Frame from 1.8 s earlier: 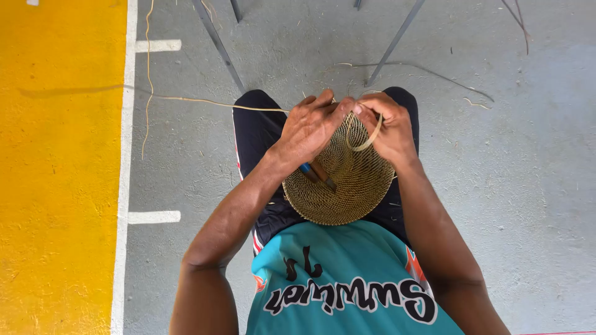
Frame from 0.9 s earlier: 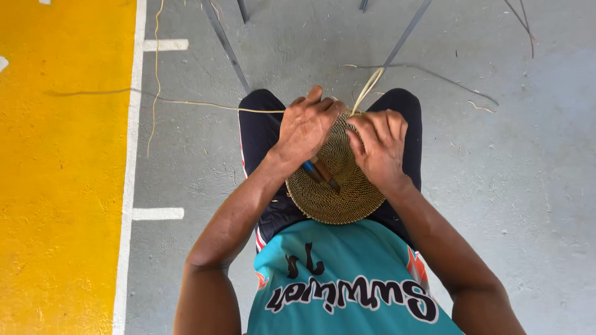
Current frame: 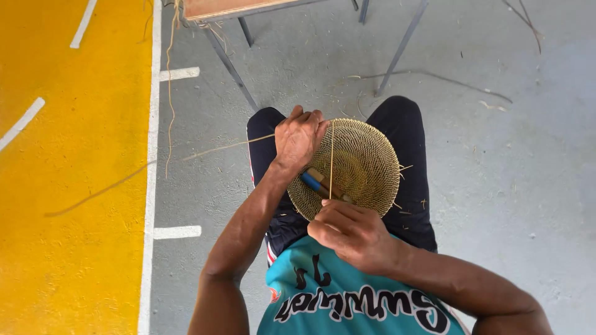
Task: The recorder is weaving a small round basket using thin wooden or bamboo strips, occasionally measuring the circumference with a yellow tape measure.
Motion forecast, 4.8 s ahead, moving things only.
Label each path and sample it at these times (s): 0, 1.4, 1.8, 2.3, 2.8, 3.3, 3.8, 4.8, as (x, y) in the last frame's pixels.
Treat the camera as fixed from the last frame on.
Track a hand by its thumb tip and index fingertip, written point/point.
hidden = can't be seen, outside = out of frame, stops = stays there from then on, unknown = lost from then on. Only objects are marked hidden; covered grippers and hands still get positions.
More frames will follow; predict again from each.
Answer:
round woven basket: (344, 173) (322, 151) (312, 148) (309, 150) (320, 144) (335, 145) (335, 147) (329, 150)
yellow tape measure: hidden outside (357, 90) (314, 124) (424, 210) (412, 220) (422, 185) (417, 181)
short flat weaving strip: (332, 163) (337, 124) (333, 129) (352, 129) (337, 128) (302, 163) (335, 174) (323, 185)
long thin cane strand: (172, 159) (187, 181) (187, 173) (188, 192) (159, 191) (159, 200) (195, 189) (171, 199)
left hand: (326, 123)/(315, 123) (286, 123)/(286, 111) (285, 116)/(287, 102) (299, 124)/(294, 119) (286, 102)/(284, 102) (284, 105)/(288, 100) (294, 126)/(295, 112) (299, 123)/(293, 106)
right hand: (319, 230)/(315, 227) outside (374, 75)/(357, 69) (304, 142)/(297, 86) (414, 217)/(407, 207) (406, 216)/(396, 210) (412, 187)/(401, 183) (405, 188)/(396, 180)

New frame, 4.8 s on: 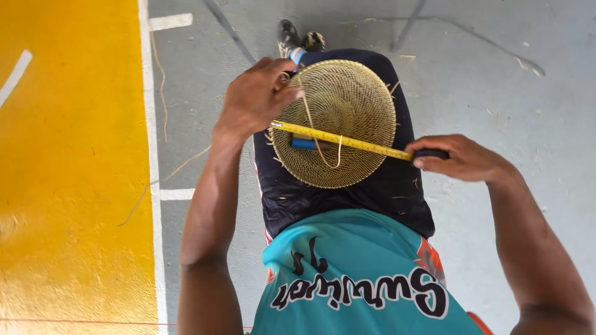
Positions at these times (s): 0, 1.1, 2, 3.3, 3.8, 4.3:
round woven basket: (333, 123) (322, 76) (323, 95) (309, 117) (304, 120) (291, 135)
yellow tape measure: (429, 156) (367, 165) (375, 168) hidden hidden hidden
short flat weaving strip: (326, 162) (289, 77) (284, 83) (315, 107) (325, 99) (325, 151)
long thin cane strand: (163, 180) hidden (218, 163) (150, 127) (126, 75) (112, 42)
left hand: (300, 92)/(293, 71) (258, 78)/(256, 57) (265, 81)/(265, 59) (277, 72)/(277, 61) (282, 64)/(290, 52) (299, 85)/(288, 68)
right hand: (416, 165)/(406, 154) (359, 161)/(357, 154) (369, 159)/(364, 151) unknown

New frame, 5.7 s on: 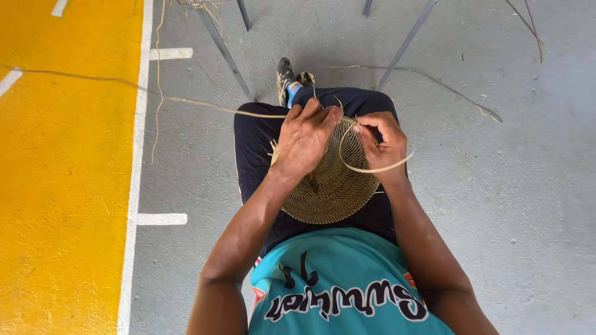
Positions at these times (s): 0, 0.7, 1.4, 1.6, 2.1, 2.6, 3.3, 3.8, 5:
short flat weaving strip: (365, 171) (432, 105) (379, 143) (378, 143) (381, 121) (366, 128) (353, 77) (343, 80) (363, 133)
long thin cane strand: (154, 93) (148, 110) (160, 116) (167, 131) (160, 99) (143, 111) (134, 123) (145, 126) (164, 141)
left hand: (330, 123)/(335, 112) (330, 125)/(338, 112) (330, 130)/(336, 116) (330, 130)/(337, 116) (331, 119)/(337, 109) (324, 121)/(336, 108) (323, 119)/(344, 102) (327, 116)/(339, 100) (325, 121)/(329, 110)
right hand: (352, 129)/(359, 120) (468, 95)/(480, 84) (377, 105)/(381, 100) (368, 107)/(369, 103) (360, 105)/(355, 107) (351, 110)/(348, 107) (347, 98)/(349, 96) (337, 130)/(336, 127) (350, 104)/(353, 98)

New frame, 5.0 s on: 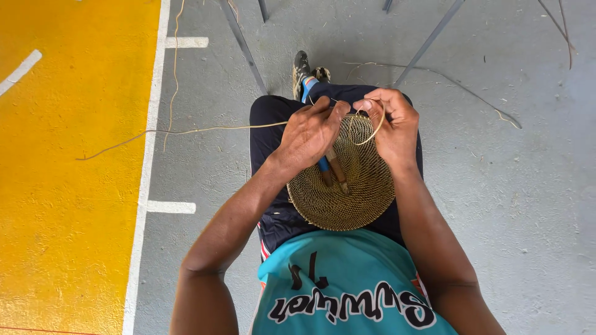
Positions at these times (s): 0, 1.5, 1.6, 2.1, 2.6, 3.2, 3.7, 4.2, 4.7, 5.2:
short flat weaving strip: (375, 132) (357, 78) (347, 83) (334, 139) (373, 137) (364, 128) (353, 126) (353, 82) (338, 81) (336, 95)
long thin cane strand: (177, 132) (149, 118) (160, 122) (168, 120) (189, 132) (195, 137) (175, 132) (148, 126) (179, 135) (177, 138)
right hand: (364, 102)/(366, 97) (350, 104)/(351, 100) (353, 108)/(353, 101) (341, 156)/(339, 156) (373, 155)/(373, 151) (353, 101)/(356, 96) (347, 107)/(347, 106) (352, 105)/(353, 106) (349, 121)/(351, 118) (335, 150)/(344, 146)

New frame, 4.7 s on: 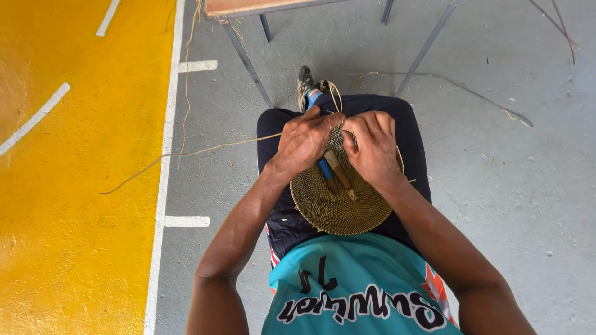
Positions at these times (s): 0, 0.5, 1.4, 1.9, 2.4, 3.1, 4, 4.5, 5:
round woven basket: (346, 177) (343, 177) (349, 184) (344, 186) stops
short flat weaving strip: (335, 93) (333, 107) (340, 162) (355, 194) (344, 189) (342, 196) (341, 197) (341, 194) (332, 195)
long thin cane strand: (186, 154) (184, 156) (220, 134) (189, 93) (185, 177) (134, 155) (166, 193) (168, 205) (172, 197)
left hand: (330, 130)/(338, 115) (328, 126)/(333, 113) (339, 130)/(349, 111) (335, 138)/(327, 117) (319, 140)/(299, 137) (322, 153)/(297, 153) (329, 157)/(310, 157) (325, 156)/(304, 158) (322, 148)/(312, 140)
right hand: (349, 131)/(350, 128) (335, 160)/(344, 156) (392, 153)/(403, 131) (363, 140)/(371, 132) (363, 141)/(375, 138) (347, 145)/(352, 137) (345, 141)/(360, 138) (363, 145)/(372, 135) (366, 148)/(372, 138)

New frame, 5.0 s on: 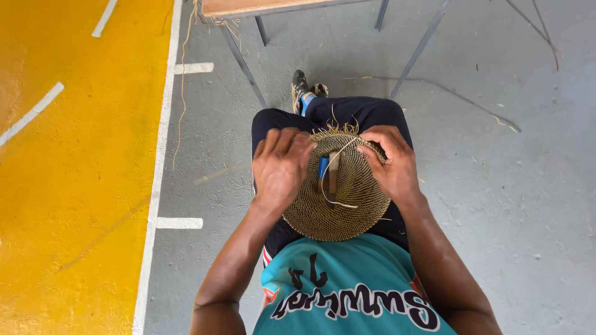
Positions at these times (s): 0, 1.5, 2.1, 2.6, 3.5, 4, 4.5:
short flat weaving strip: (325, 191) (392, 118) (370, 136) (366, 142) (355, 126) (360, 114) (354, 99)
long thin cane strand: (163, 193) (183, 169) (176, 168) (184, 167) (164, 161) (172, 154) (195, 145)
left hand: (316, 144)/(306, 136) (322, 136)/(323, 127) (325, 139)/(324, 130) (325, 141)/(324, 130) (331, 136)/(327, 133) (331, 132)/(334, 126) (335, 136)/(352, 122)
right hand: (359, 145)/(365, 135) (395, 110)/(411, 99) (355, 120)/(356, 112) (350, 125)/(350, 122) (358, 138)/(359, 134) (350, 139)/(354, 129) (353, 122)/(355, 119)

